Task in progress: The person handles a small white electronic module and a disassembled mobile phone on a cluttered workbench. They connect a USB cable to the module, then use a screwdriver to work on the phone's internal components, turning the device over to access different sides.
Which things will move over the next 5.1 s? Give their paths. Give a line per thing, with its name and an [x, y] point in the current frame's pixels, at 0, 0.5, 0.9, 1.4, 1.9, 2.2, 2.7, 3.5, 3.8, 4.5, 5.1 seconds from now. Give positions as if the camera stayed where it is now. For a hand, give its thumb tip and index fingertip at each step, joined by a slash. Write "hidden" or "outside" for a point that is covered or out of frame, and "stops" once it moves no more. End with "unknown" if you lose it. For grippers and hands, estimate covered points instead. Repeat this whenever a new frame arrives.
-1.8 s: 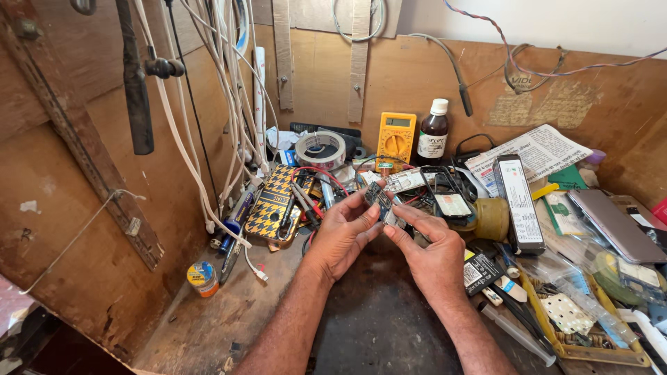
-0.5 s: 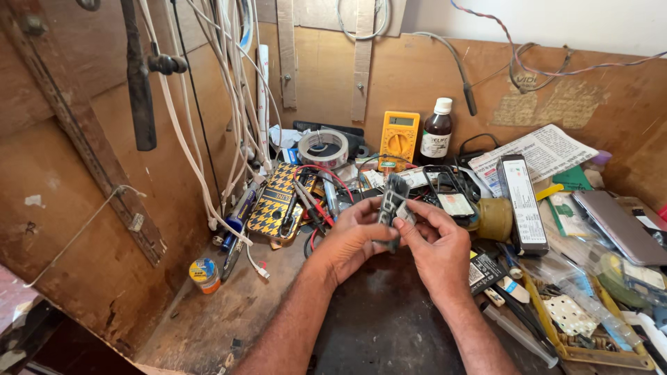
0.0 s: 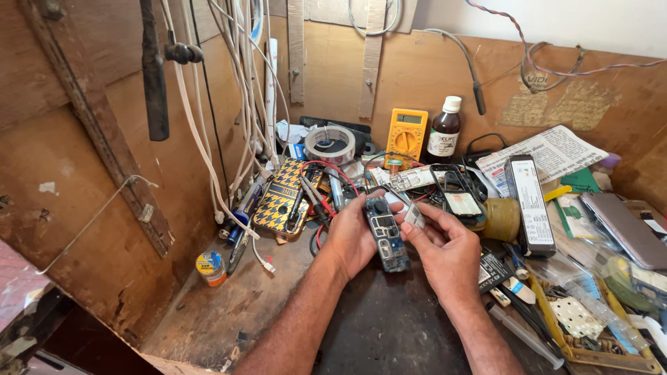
blue phone circuit board with screen and white keypad: [387, 234] [382, 213] [383, 200] [391, 204] [391, 207] stops
left hand: [364, 192]/[385, 189] [357, 183]/[371, 181] [367, 189]/[374, 171] [377, 197]/[383, 179] [375, 197]/[382, 181] [376, 197]/[383, 179] [377, 196]/[382, 181] [373, 191]/[383, 189] [373, 191]/[383, 192] [373, 191]/[381, 194] [365, 187]/[377, 188]
right hand: [407, 225]/[416, 205] [393, 215]/[404, 200] [385, 213]/[393, 191] [388, 219]/[396, 196] [387, 222]/[395, 199] [386, 223]/[394, 200] [382, 225]/[393, 200] [384, 221]/[391, 203] [385, 222]/[389, 204] [387, 219]/[389, 205] [381, 221]/[395, 199]

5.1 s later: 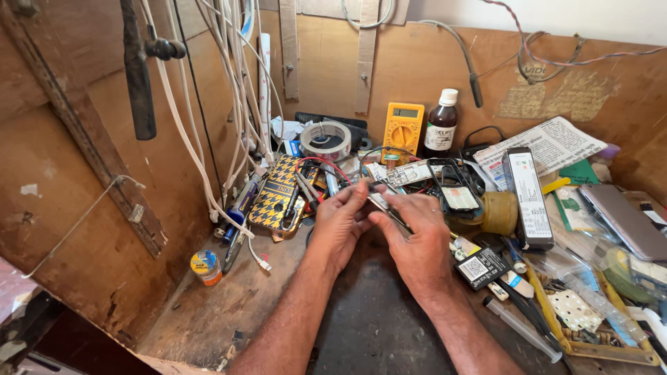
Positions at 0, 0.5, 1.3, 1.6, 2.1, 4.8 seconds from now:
blue phone circuit board with screen and white keypad: [384, 206] [383, 207] [382, 215] [388, 219] [388, 219] [369, 297]
left hand: [360, 184]/[372, 184] [349, 179]/[374, 182] [358, 192]/[368, 178] [379, 197]/[382, 183] [388, 207]/[378, 179] unknown
right hand: [376, 217]/[390, 195] [380, 222]/[394, 199] [397, 211]/[400, 203] [399, 216]/[401, 211] [400, 214]/[399, 212] [342, 169]/[368, 136]

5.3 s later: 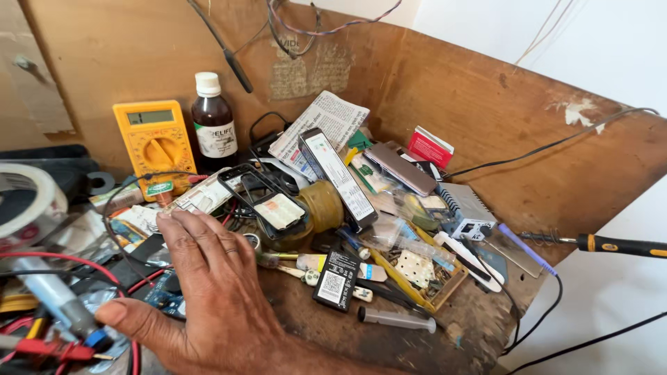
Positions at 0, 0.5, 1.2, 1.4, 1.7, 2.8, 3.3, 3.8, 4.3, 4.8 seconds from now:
black phone housing with white label: [265, 200] [283, 199] [553, 269] stops
mauve smartphone: [401, 169] [401, 169] [401, 169] [401, 169] [401, 169] hidden outside outside stops
right hand: [102, 317]/[173, 217] [236, 210]/[267, 164] [549, 111]/[588, 95] [551, 119]/[594, 105] [540, 122]/[585, 102] outside outside unknown

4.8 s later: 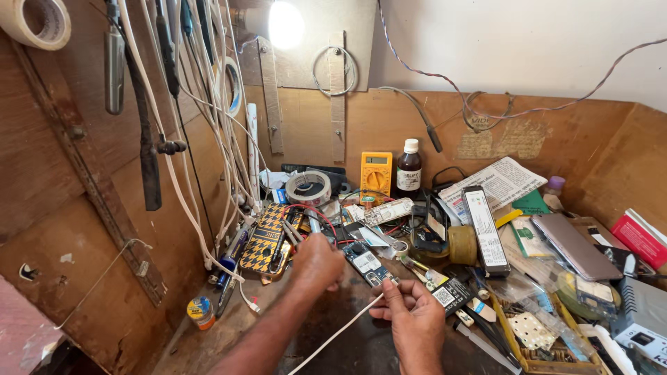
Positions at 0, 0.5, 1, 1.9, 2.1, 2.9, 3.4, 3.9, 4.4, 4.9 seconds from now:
blue phone circuit board with screen and white keypad: [368, 265] [347, 257] [327, 249] [309, 236] [310, 236] [311, 236] [311, 236] [314, 236] [320, 236] [323, 237]
white USB cable: [344, 328] [351, 313] [329, 324] [321, 327] [320, 329] [317, 339] [318, 339] [318, 342] [322, 339] [322, 335]
left hand: [343, 256]/[336, 259] [351, 248]/[319, 231] [306, 231]/[320, 229] [305, 230]/[324, 228] [306, 231]/[324, 229] [306, 232]/[325, 228] [305, 233]/[321, 225] [305, 233]/[321, 225] [310, 232]/[327, 224] [312, 233]/[329, 226]
right hand: [387, 282]/[384, 289] [368, 280]/[366, 283] [364, 270]/[359, 262] [336, 265]/[340, 258] [335, 266]/[340, 260] [334, 271]/[338, 265] [341, 266]/[337, 269] [339, 264]/[334, 272] stops

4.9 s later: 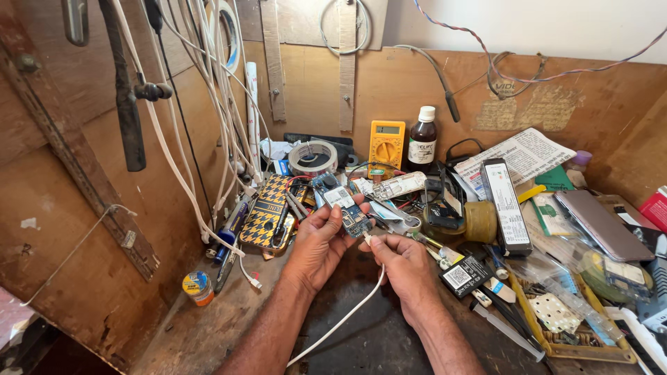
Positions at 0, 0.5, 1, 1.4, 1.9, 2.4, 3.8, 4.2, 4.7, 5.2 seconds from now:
blue phone circuit board with screen and white keypad: [342, 205] [339, 209] [343, 209] [342, 207] [350, 205] [351, 205] [354, 208] stops
left hand: [337, 204]/[356, 197] [339, 208]/[352, 204] [345, 210]/[358, 205] [352, 209]/[351, 209] [345, 219]/[338, 199] [347, 220]/[340, 199] [348, 221]/[335, 201] [348, 220]/[337, 199] [349, 219]/[342, 194] [349, 220]/[341, 193]
right hand: [374, 239]/[364, 250] [364, 242]/[368, 240] [367, 244]/[370, 238] [364, 248]/[373, 243] stops

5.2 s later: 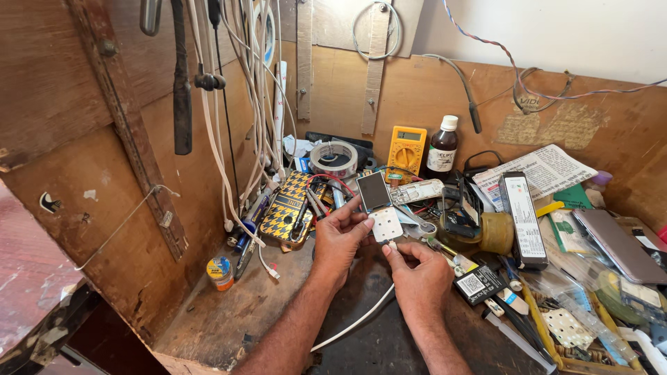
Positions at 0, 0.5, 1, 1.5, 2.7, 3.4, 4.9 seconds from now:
blue phone circuit board with screen and white keypad: [380, 207] [370, 212] stops
left hand: [371, 221]/[365, 195] [354, 203]/[354, 203] [350, 204]/[352, 204] [354, 208]/[355, 206] [366, 217]/[359, 203] [370, 223]/[360, 208] [372, 224]/[374, 212]

